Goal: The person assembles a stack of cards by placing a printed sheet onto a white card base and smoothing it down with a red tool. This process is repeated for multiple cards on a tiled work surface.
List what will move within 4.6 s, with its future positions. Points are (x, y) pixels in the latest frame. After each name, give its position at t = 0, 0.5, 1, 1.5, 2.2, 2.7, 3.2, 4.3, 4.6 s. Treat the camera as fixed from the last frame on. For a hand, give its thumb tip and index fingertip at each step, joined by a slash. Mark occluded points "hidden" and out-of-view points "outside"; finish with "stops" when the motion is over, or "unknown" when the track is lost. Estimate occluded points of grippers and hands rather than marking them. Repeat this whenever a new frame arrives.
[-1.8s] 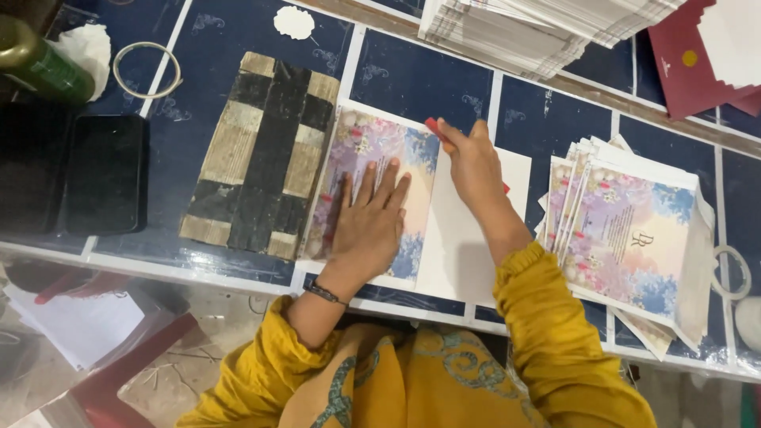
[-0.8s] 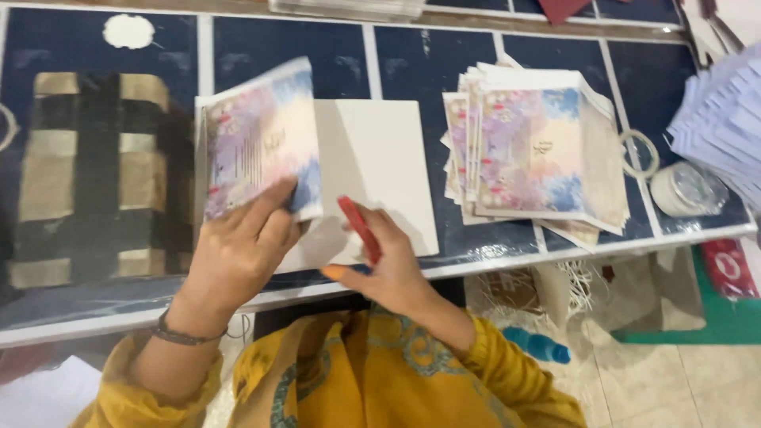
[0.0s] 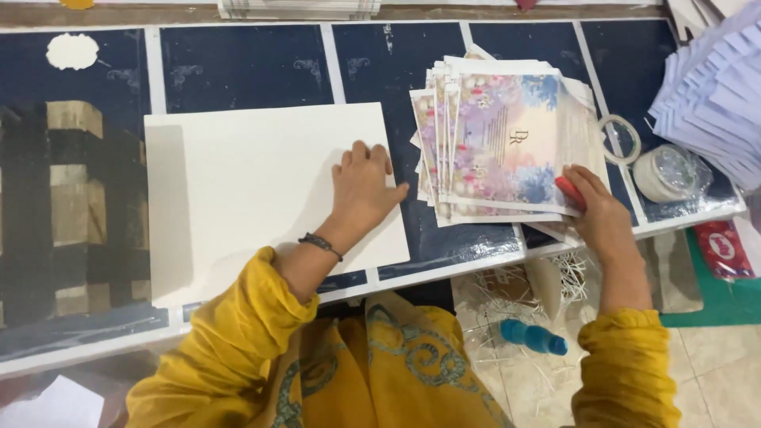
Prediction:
red creasing tool: (571, 191) (577, 199) (493, 212) (508, 215) (503, 217) (473, 202) (254, 212) (282, 228) (279, 232)
floral printed card sheet: (274, 200) (274, 200) (274, 200) (274, 200) (274, 200) (222, 208) (185, 208) (193, 206) (200, 204)
left hand: (403, 182)/(388, 173) (391, 190)/(379, 170) (394, 270)/(411, 238) (389, 263)/(406, 240) (403, 266)/(406, 245) (358, 235)/(372, 235) (183, 277)/(185, 226) (256, 209)/(249, 169) (250, 220)/(239, 172)
right hand: (566, 220)/(567, 170) (552, 217)/(572, 169) (474, 230)/(482, 200) (496, 229)/(500, 208) (490, 232)/(496, 210) (455, 215)/(452, 196) (231, 234)/(237, 179) (293, 237)/(288, 234) (302, 240)/(279, 225)

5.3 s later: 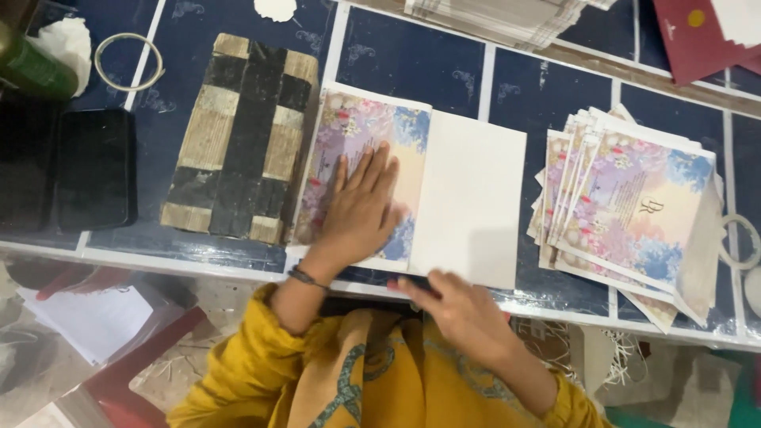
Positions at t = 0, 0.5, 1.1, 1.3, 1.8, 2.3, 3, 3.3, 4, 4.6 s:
red creasing tool: (402, 285) (457, 245) (758, 286) (679, 275) (701, 289) (515, 274) (582, 257) (593, 265) (573, 243) (382, 183)
floral printed card sheet: (363, 178) (402, 135) outside (639, 203) (636, 197) stops
floral printed card sheet: (470, 196) (470, 196) (470, 196) (470, 196) (470, 196) (470, 196) (470, 196) (470, 196) (421, 178) (350, 165)
left hand: (397, 214)/(400, 161) (442, 227)/(414, 236) (616, 233)/(636, 233) (525, 226)/(518, 211) (514, 221)/(516, 200) (527, 165)/(513, 137) (522, 216)/(516, 197) (518, 248)/(521, 229) (462, 222)/(487, 199) (338, 214)/(348, 170)
right hand: (437, 285)/(399, 269) (423, 273)/(459, 208) (738, 268)/outside (682, 288)/(686, 259) (662, 287)/(699, 254) (495, 301)/(517, 277) (542, 274)/(546, 265) (559, 277)/(562, 261) (540, 248)/(541, 233) (365, 195)/(374, 159)

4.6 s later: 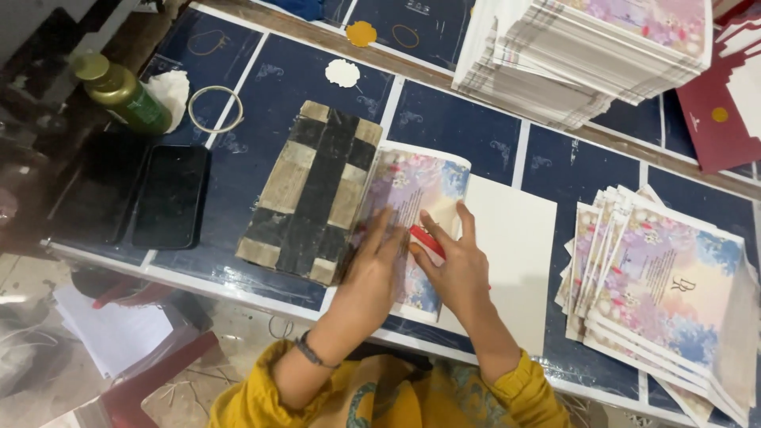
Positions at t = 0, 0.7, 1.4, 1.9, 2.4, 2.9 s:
red creasing tool: (428, 241) (490, 237) (450, 222) (456, 230) (469, 298) (463, 215)
floral printed card sheet: (410, 226) (401, 229) (398, 231) (398, 230) (394, 227) (405, 231)
left hand: (389, 266)/(403, 228) (433, 246)/(441, 212) (424, 251)/(431, 213) (424, 253)/(430, 213) (425, 253)/(429, 214) (423, 243)/(423, 212)
right hand: (411, 250)/(423, 218) (490, 262)/(479, 231) (466, 237)/(451, 216) (470, 247)/(458, 225) (486, 316)/(466, 293) (473, 229)/(460, 209)

